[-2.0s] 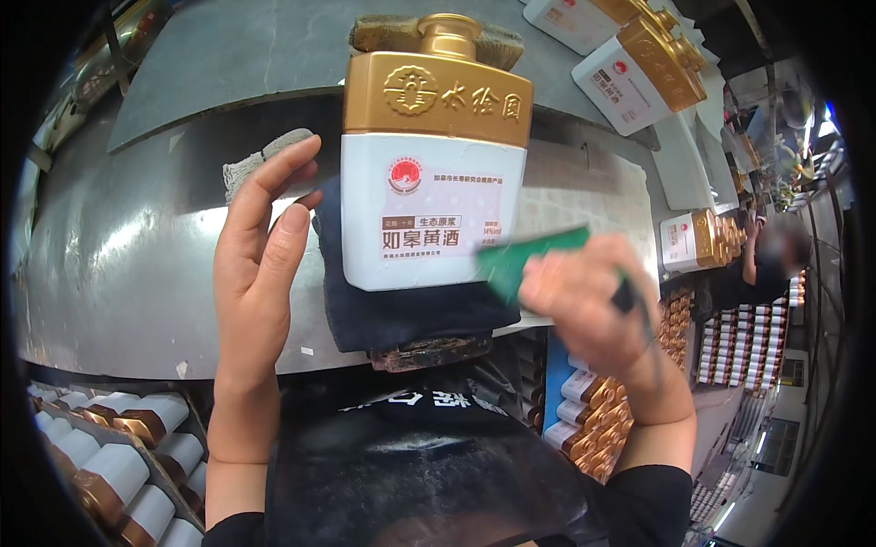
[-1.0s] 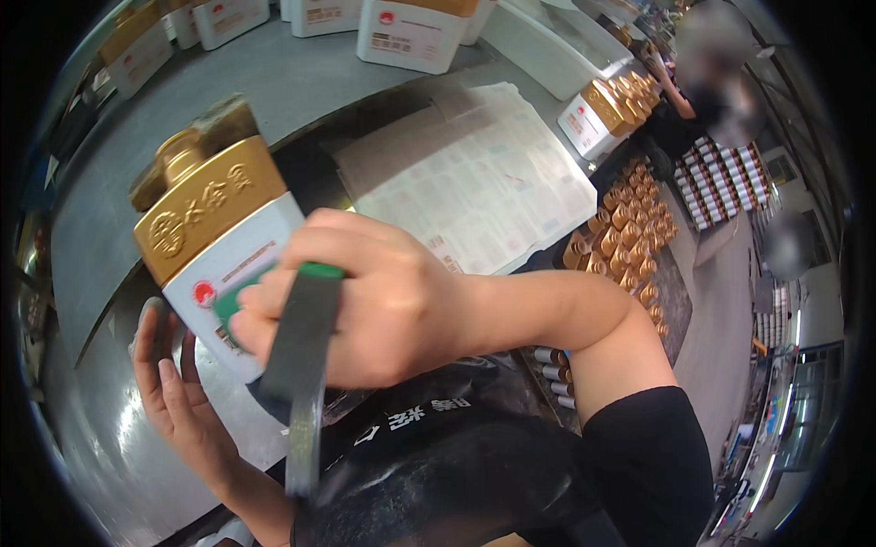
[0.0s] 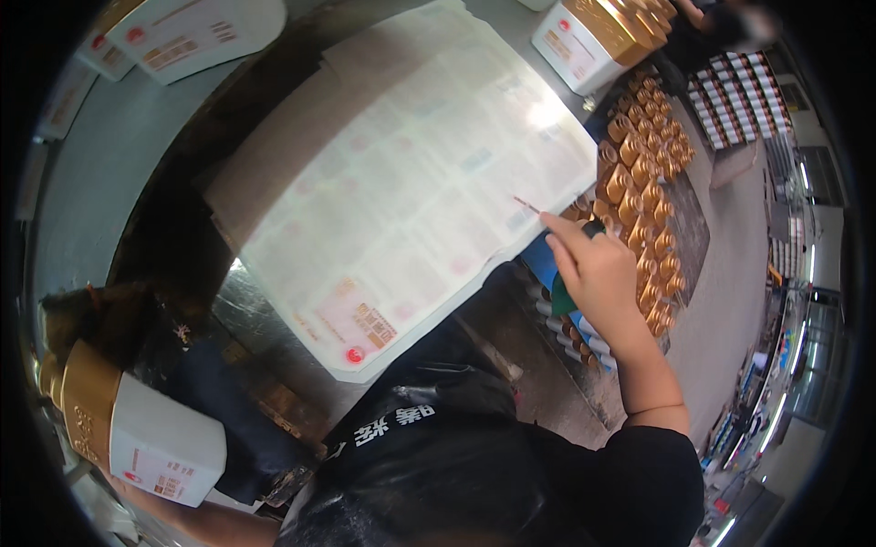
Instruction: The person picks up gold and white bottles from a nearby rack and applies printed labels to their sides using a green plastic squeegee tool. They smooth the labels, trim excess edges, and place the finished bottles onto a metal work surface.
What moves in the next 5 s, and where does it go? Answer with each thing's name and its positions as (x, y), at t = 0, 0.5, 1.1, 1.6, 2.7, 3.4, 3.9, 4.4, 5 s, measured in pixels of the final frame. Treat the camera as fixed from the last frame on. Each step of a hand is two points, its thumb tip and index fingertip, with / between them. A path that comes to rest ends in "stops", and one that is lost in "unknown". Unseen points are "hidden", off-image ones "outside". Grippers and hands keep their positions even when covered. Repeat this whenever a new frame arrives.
green plastic squeegee with black blade: (568, 280) (550, 259) (243, 352) (101, 421) (96, 400) (89, 330) (82, 321) (275, 394) (347, 366)
thin printed strip label: (527, 205) (524, 201) (130, 300) (63, 394) (66, 387) (69, 378) (71, 381) hidden hidden
left hand: (103, 443)/(91, 422) (95, 441)/(81, 419) (84, 428)/(64, 394) (64, 403)/(61, 367) (84, 388)/(74, 358) (89, 387)/(76, 350) (34, 385)/(34, 329) (95, 453)/(75, 399) (78, 464)/(65, 404)
right hand: (555, 241)/(554, 217) (532, 205)/(534, 224) (157, 279)/(170, 258) (69, 379)/(76, 366) (68, 381)/(77, 355) (75, 370)/(61, 321) (64, 357)/(52, 309) (202, 366)/(223, 338) (263, 336)/(285, 318)

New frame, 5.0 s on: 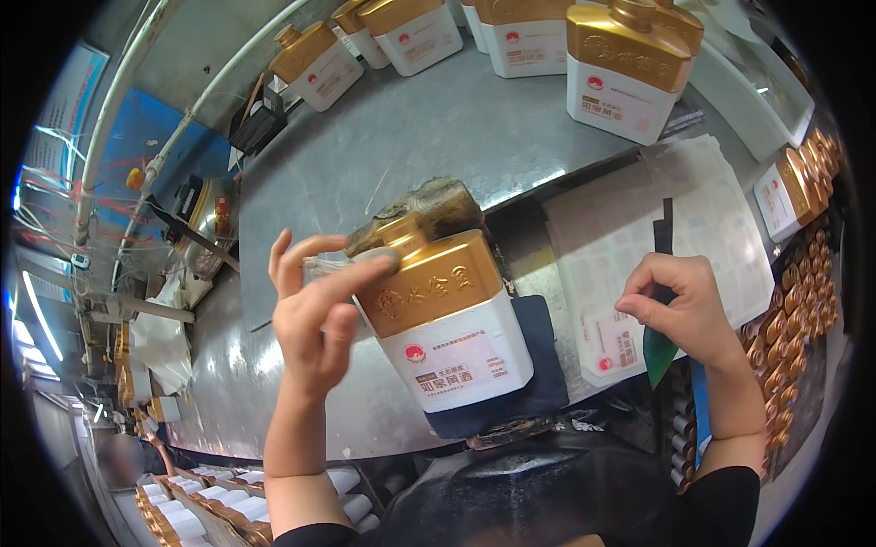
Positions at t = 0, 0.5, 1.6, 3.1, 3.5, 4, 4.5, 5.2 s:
gold and white bottle: (443, 317) (436, 314) (260, 122) (270, 123) stops
gold and white bottle: hidden hidden hidden (333, 462) (456, 309) (445, 312) stops
green plastic squeegee with black blade: (660, 339) (687, 351) (706, 317) (696, 382) (650, 358) (621, 363) (630, 341) (757, 267)
translucent white cover sheet: (657, 253) (657, 253) (657, 253) (657, 253) (657, 253) (658, 260) (659, 262) (709, 209)
left hand: (365, 306)/(379, 258) (400, 232)/(388, 249) (237, 91)/(230, 93) (299, 453)/(296, 397) (408, 305)/(413, 273) (376, 340)/(359, 298) (340, 374)/(345, 335) (319, 368)/(320, 336)
right hand: (619, 305)/(632, 302) (654, 315)/(663, 316) (680, 275)/(683, 279) (674, 338)/(670, 348) (617, 379)/(618, 370) (619, 384)/(611, 371) (611, 363)/(612, 358) (752, 222)/(768, 221)

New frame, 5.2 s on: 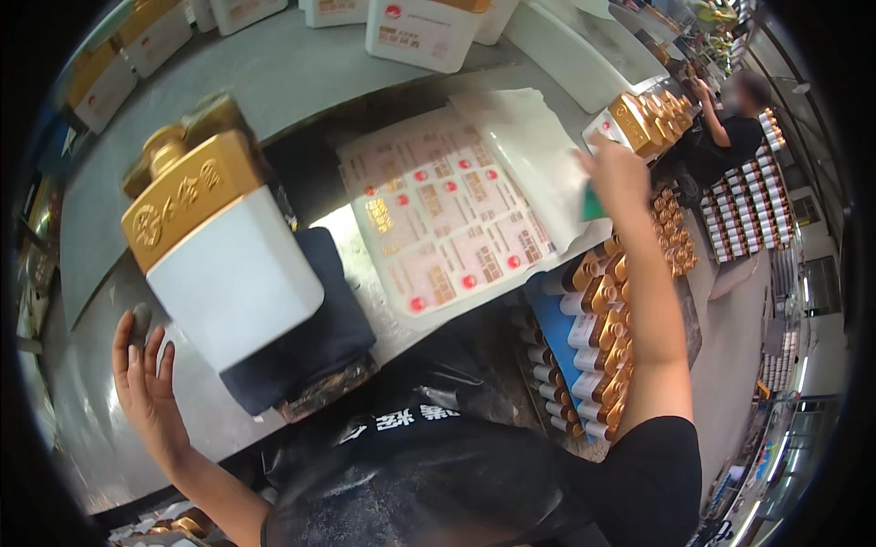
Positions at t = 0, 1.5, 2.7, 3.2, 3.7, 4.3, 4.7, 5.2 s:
green plastic squeegee with black blade: (594, 200) (626, 245) (625, 254) (322, 308) (366, 314) (370, 310) (343, 283) (348, 289)
printed label with barcode: hidden (594, 211) (609, 191) (209, 295) (237, 276) (235, 284) stops
left hand: (127, 349)/(129, 315) (106, 295)/(106, 265) (267, 336)/(288, 303) (246, 345)/(154, 255) (236, 293)/(142, 217) (268, 321)/(142, 221) (196, 258)/(136, 203) (240, 288)/(137, 204)
right hand: (584, 158)/(603, 157) (615, 192)/(605, 191) (629, 201)/(629, 193) (243, 251)/(250, 238) (298, 288)/(295, 153) (302, 301)/(291, 164) (262, 239)/(286, 139) (272, 249)/(287, 146)

